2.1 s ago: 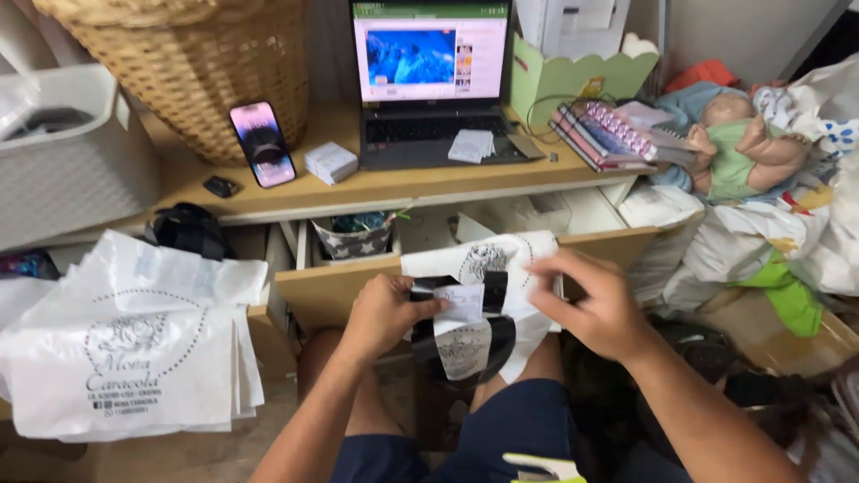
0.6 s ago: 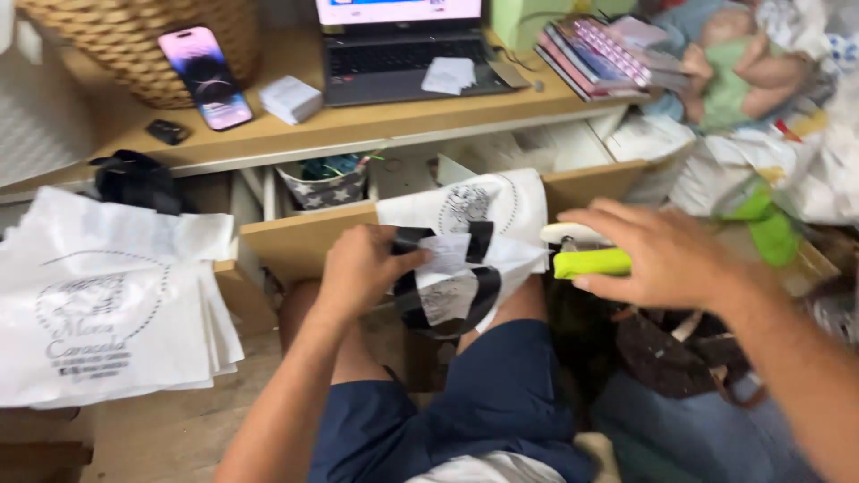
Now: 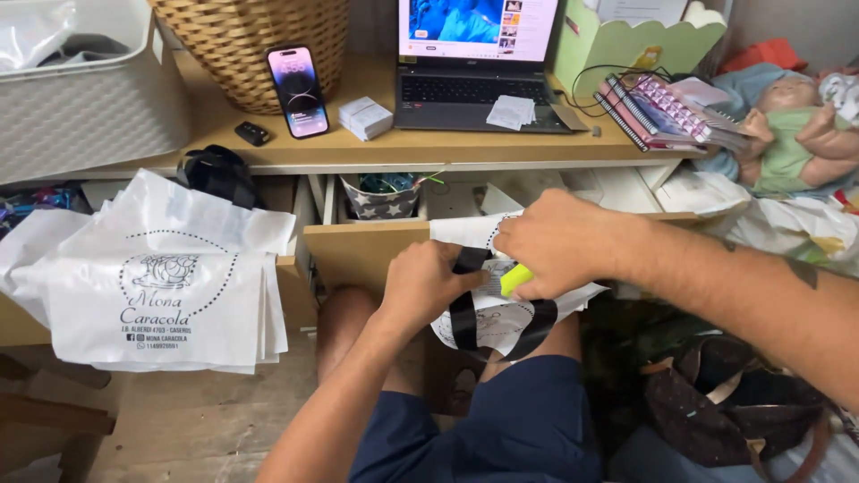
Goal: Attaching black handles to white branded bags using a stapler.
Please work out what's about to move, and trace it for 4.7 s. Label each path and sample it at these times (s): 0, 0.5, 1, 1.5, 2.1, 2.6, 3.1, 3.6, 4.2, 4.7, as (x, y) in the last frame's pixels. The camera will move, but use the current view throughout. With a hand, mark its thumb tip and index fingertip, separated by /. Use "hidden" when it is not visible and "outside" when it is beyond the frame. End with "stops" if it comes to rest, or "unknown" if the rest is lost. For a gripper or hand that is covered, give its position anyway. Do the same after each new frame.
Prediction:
green and white stapler: (519, 272) (516, 272) (613, 289) hidden hidden hidden hidden hidden hidden hidden
white bag with black handles: (499, 315) (506, 315) (494, 304) (475, 352) (326, 309) (208, 248) (199, 270) (173, 274) stops
white bag with black handles: (470, 231) (470, 231) (470, 231) (470, 231) (470, 231) (470, 231) (470, 231) (470, 231) (470, 231) (515, 235)
small white printed card: (491, 278) (497, 277) (492, 266) (461, 330) hidden hidden hidden hidden hidden hidden
left hand: (482, 278)/(464, 277) (487, 279)/(468, 282) (476, 275)/(444, 279) (444, 338)/(424, 339) (131, 321)/(115, 280) (85, 127)/(74, 115) (182, 232)/(175, 248) (284, 225)/(275, 223) (461, 242)/(456, 215) (455, 237)/(463, 225)
right hand: (519, 297)/(518, 250) (519, 287)/(522, 253) (594, 333)/(589, 260) (530, 390)/(541, 322) (358, 237)/(365, 210) (258, 201)/(273, 201) (256, 218)/(273, 182) (504, 195)/(507, 174) (546, 244)/(556, 214) (563, 243)/(565, 233)

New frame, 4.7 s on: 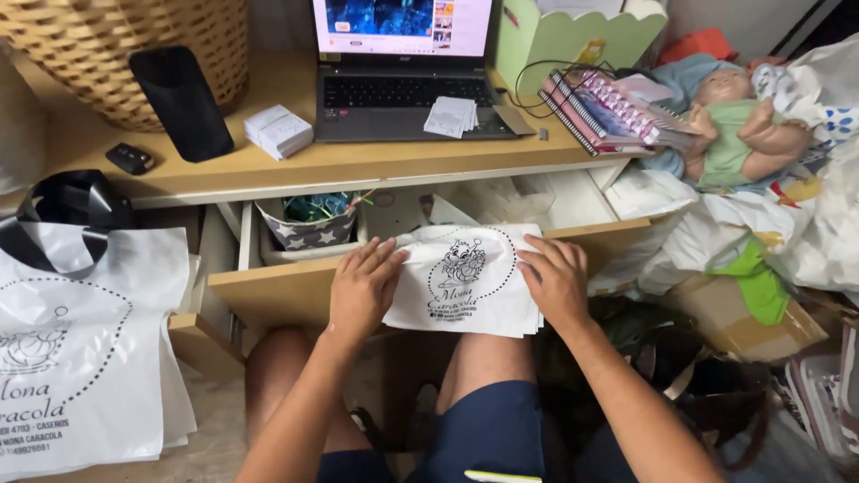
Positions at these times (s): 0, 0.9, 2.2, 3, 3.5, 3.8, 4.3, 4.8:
white bag with black handles: (462, 279) (408, 317) outside outside outside outside outside outside
left hand: (399, 269)/(406, 256) (347, 346)/(350, 346) (297, 391)/(363, 390) (385, 413)/(394, 399) (433, 448)/(424, 425) (328, 406)/(327, 390) (267, 389)/(280, 341) (416, 371)/(425, 326)
right hand: (518, 264)/(519, 253) (477, 293)/(476, 297) (527, 389)/(511, 373) (473, 344)/(482, 328) (426, 419)/(417, 404) (493, 401)/(488, 408) (550, 414)/(549, 418) (458, 413)/(485, 380)

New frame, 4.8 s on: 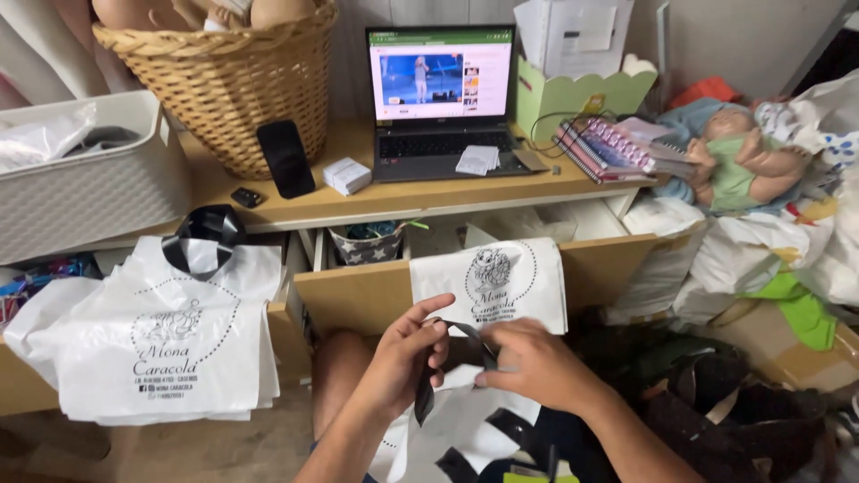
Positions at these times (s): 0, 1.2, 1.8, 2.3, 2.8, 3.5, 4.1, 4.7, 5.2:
white bag with black handles: (456, 423) (494, 329) (487, 307) (482, 317) (460, 330) (477, 338) (487, 333) stops
small white printed card: hidden hidden hidden (476, 164) (504, 171) (459, 300) (463, 294) (468, 311) (472, 308)
left hand: (444, 327)/(452, 299) (436, 337)/(459, 303) (439, 332)/(462, 297) (430, 334)/(456, 300) (420, 321)/(445, 286) (428, 318)/(442, 276) (448, 305)/(447, 260) (448, 311)/(451, 265) (452, 302)/(454, 257)
right hand: (482, 377)/(504, 349) (479, 194)/(482, 182) (485, 176)/(478, 180) (485, 168)/(488, 169) (524, 171)/(525, 164) (461, 292)/(426, 256) (473, 302)/(441, 248) (481, 300)/(451, 257) (556, 275)/(552, 237)

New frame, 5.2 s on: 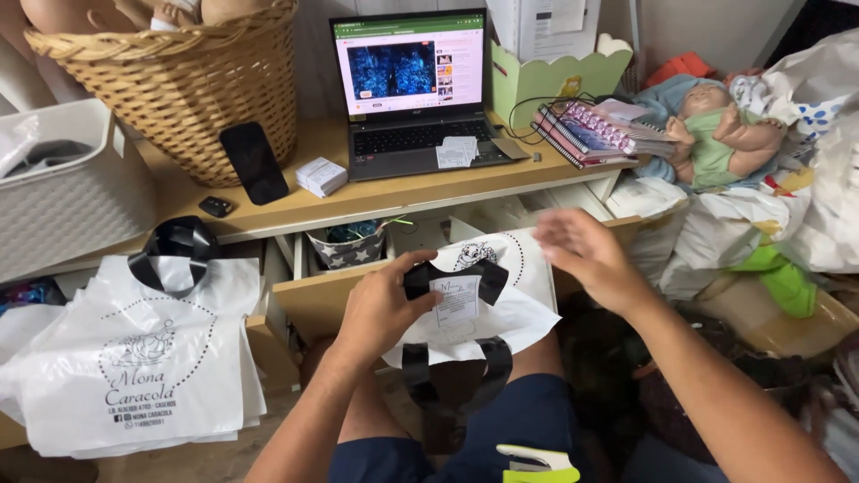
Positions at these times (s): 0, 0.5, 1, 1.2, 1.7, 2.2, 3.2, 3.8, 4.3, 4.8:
green and white stapler: (538, 464) (533, 466) (526, 463) (556, 424) (528, 277) (450, 291) (521, 249) (524, 446) stops
white bag with black handles: (470, 329) (459, 330) (446, 332) (447, 328) (456, 329) (464, 336) (446, 324) (438, 389) (417, 413) (217, 410)
small white printed card: (455, 303) (448, 301) (431, 301) (434, 305) (443, 305) (441, 306) (431, 298) (426, 341) (373, 371) hidden
left hand: (434, 299)/(433, 253) (429, 298)/(426, 250) (413, 300)/(410, 254) (416, 305)/(412, 261) (425, 306)/(421, 266) (428, 306)/(427, 265) (416, 303)/(412, 268) (409, 346)/(409, 303) outside/(288, 348) (94, 372)/(72, 284)
right hand: (537, 264)/(532, 225) (537, 460)/(523, 414) outside/(514, 435) (555, 456)/(546, 396) (535, 309)/(517, 247) (476, 313)/(462, 267) (538, 280)/(529, 218) (518, 422)/(529, 350) (462, 341)/(450, 322) (288, 329)/(294, 316)

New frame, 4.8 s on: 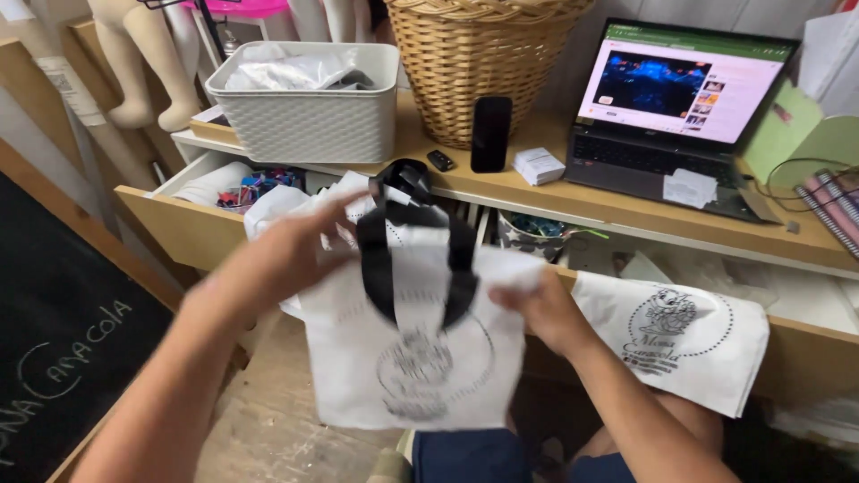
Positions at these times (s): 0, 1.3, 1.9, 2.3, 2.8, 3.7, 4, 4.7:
white bag with black handles: (416, 329) (339, 255) (348, 256) stops
white bag with black handles: (671, 335) (671, 335) (671, 335) (661, 314) (672, 316) (620, 410) (622, 419) (630, 462)
left hand: (356, 255)/(371, 184) (351, 208)/(338, 212) (527, 260)/(524, 248) (596, 288)/(599, 271) (600, 276)/(599, 270) (545, 430)/(539, 418) (554, 382)/(553, 346) (560, 456)/(568, 437)
right hand: (484, 289)/(486, 281) (366, 233)/(373, 223) (556, 239)/(562, 221) (691, 302)/(694, 283) (702, 301)/(701, 297) (647, 404)/(642, 375) (617, 434)/(603, 428) (660, 420)/(642, 402)

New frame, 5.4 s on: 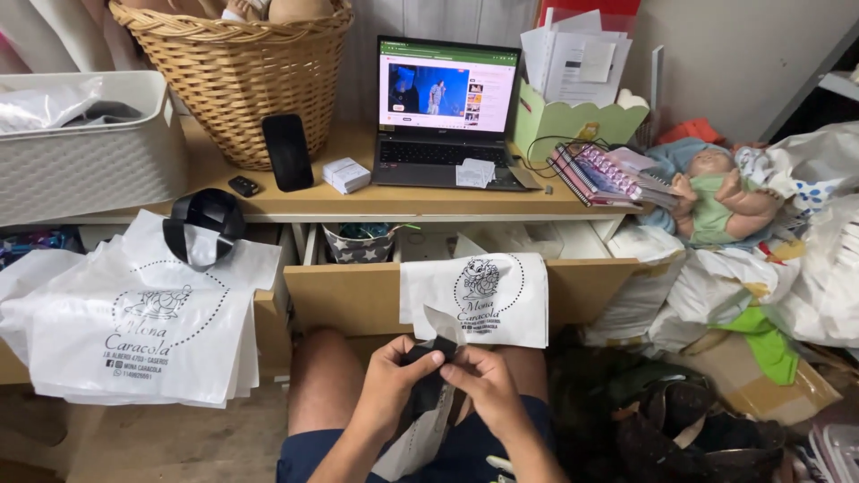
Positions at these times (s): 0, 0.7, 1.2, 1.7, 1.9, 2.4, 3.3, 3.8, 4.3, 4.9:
white bag with black handles: (429, 400) (418, 391) (421, 377) (434, 386) (423, 384) (453, 368) (465, 297) (456, 310) (452, 354) (450, 382)
small white printed card: hidden hidden hidden hidden hidden hidden hidden (471, 155) (491, 250) (500, 305)
left hand: (439, 356)/(412, 367) (348, 333)/(355, 340) (329, 326)/(336, 333) (413, 312)/(418, 313) (412, 311)/(389, 290) (451, 353)/(431, 324) (450, 327)/(453, 271) (450, 329)/(451, 273) (475, 332)/(471, 287) (464, 357)/(474, 286)
right hand: (443, 366)/(449, 374) (513, 354)/(512, 360) (539, 354)/(537, 360) (441, 343)/(450, 309) (454, 317)/(454, 318) (481, 300)/(489, 310) (479, 187)/(469, 185) (486, 157)/(484, 155) (504, 243)/(505, 218) (492, 316)/(498, 315)

